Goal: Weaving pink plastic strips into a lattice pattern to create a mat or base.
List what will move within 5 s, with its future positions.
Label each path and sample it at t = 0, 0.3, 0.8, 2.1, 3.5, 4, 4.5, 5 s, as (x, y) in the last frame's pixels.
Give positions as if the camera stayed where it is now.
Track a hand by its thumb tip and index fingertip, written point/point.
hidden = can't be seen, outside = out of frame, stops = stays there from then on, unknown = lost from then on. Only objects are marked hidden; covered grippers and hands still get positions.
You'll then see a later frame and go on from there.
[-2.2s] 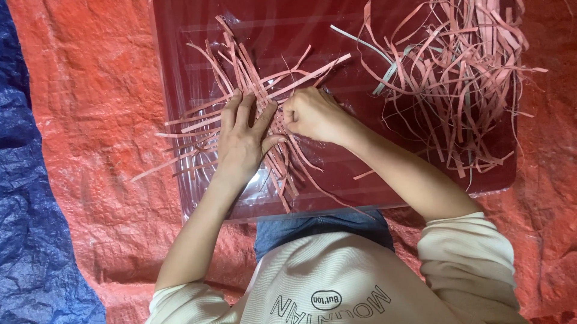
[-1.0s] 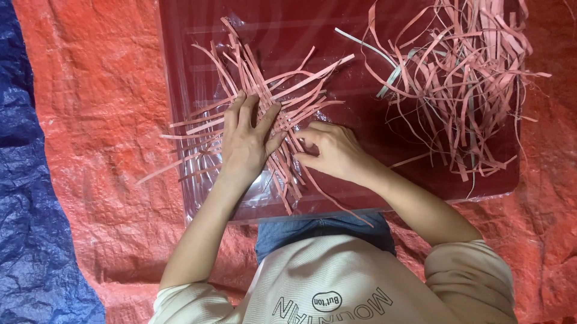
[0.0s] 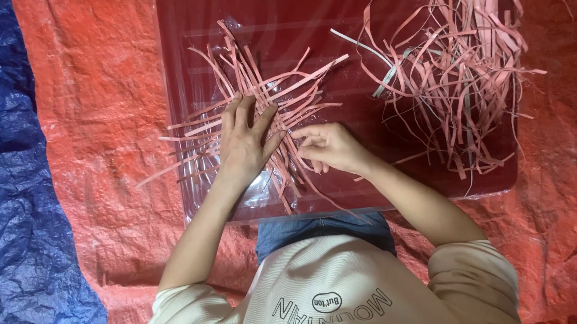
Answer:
right hand: (301, 152)/(292, 135) (298, 158)/(290, 139) (304, 152)/(303, 147) (298, 145)/(291, 125) (293, 146)/(287, 128) (294, 142)/(289, 130) (294, 131)/(291, 122) (291, 136)/(290, 127)

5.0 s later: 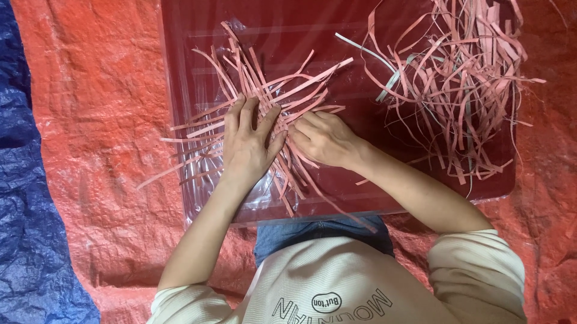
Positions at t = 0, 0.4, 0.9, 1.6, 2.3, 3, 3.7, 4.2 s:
right hand: (294, 139)/(293, 129) (285, 124)/(291, 124) (295, 130)/(297, 132) (300, 128)/(297, 133) (295, 130)/(293, 125) (293, 130)/(292, 125) (297, 135)/(291, 129) (293, 135)/(294, 132)

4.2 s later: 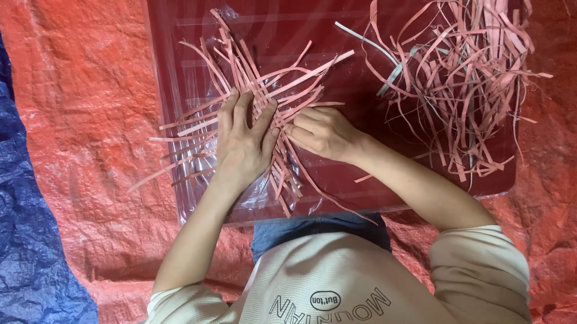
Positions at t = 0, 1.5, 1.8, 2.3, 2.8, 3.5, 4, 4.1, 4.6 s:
right hand: (291, 132)/(292, 129) (295, 157)/(294, 129) (302, 145)/(292, 126) (302, 148)/(299, 140) (303, 149)/(294, 133) (308, 152)/(293, 141) (296, 151)/(293, 145) (293, 152)/(295, 146) (304, 147)/(293, 134)

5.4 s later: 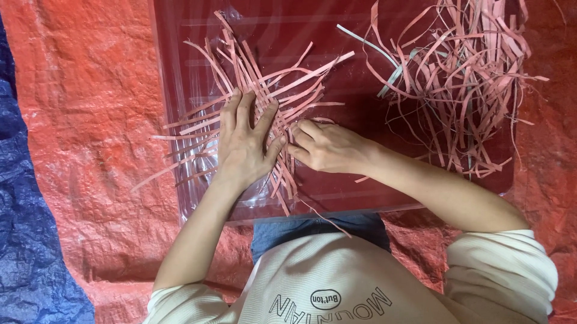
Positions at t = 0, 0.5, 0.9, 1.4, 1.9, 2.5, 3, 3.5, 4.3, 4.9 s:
left hand: (285, 137)/(274, 103) (284, 145)/(278, 103) (291, 142)/(274, 102) (286, 137)/(276, 102) (282, 141)/(273, 104) (282, 138)/(273, 103) (282, 144)/(273, 106) (281, 147)/(272, 108) (284, 151)/(270, 112) (277, 136)/(268, 109)
right hand: (303, 150)/(292, 140) (306, 154)/(303, 145) (302, 144)/(302, 143) (297, 133)/(293, 123) (285, 134)/(278, 125) (284, 131)/(284, 129) (292, 149)/(286, 139) (293, 147)/(288, 141) (293, 139)/(287, 136) (299, 132)/(284, 132)

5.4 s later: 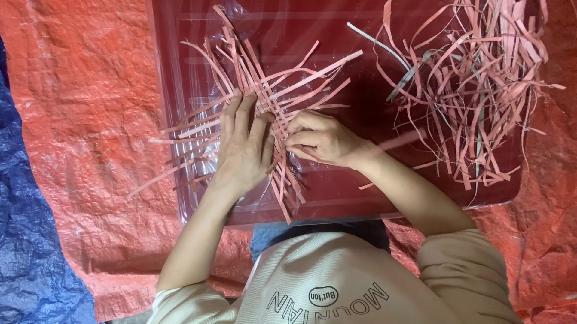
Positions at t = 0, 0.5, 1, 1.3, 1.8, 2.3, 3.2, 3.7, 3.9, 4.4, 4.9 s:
left hand: (271, 136)/(268, 115) (278, 156)/(270, 120) (277, 147)/(270, 138) (275, 153)/(263, 142) (271, 160)/(274, 145) (272, 158)/(284, 149) (274, 139)/(274, 135) (266, 148)/(276, 146) (271, 145)/(267, 144) (268, 147)/(266, 146) (263, 144)/(257, 147)
right hand: (291, 151)/(290, 143) (285, 143)/(288, 139) (286, 144)/(287, 140) (284, 147)/(278, 143) (286, 139)/(289, 137) (288, 137)/(291, 135) (288, 143)/(283, 141) (283, 144)/(288, 140) (282, 144)/(286, 137) (297, 149)/(281, 133) (302, 140)/(281, 137)

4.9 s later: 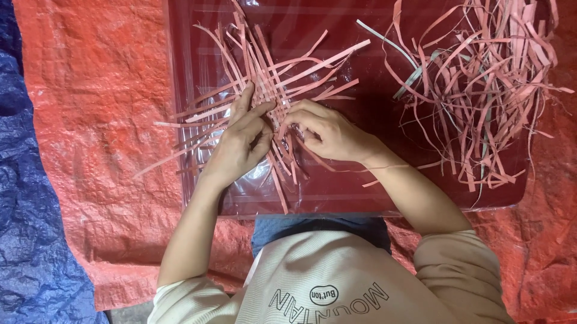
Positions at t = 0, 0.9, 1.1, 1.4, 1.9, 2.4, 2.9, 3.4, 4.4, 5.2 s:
left hand: (269, 136)/(262, 139) (273, 130)/(267, 125) (271, 132)/(259, 124) (275, 153)/(268, 146) (278, 156)/(277, 148) (258, 133)/(258, 133) (255, 124)/(261, 119) (254, 146)/(263, 139) (273, 162)/(272, 153) (246, 130)/(245, 129)
right hand: (307, 134)/(287, 129) (278, 138)/(277, 128) (276, 136)/(276, 131) (281, 135)/(282, 132) (282, 134)/(283, 131) (283, 129)/(286, 128) (282, 136)/(285, 134) (278, 132)/(276, 130) stops

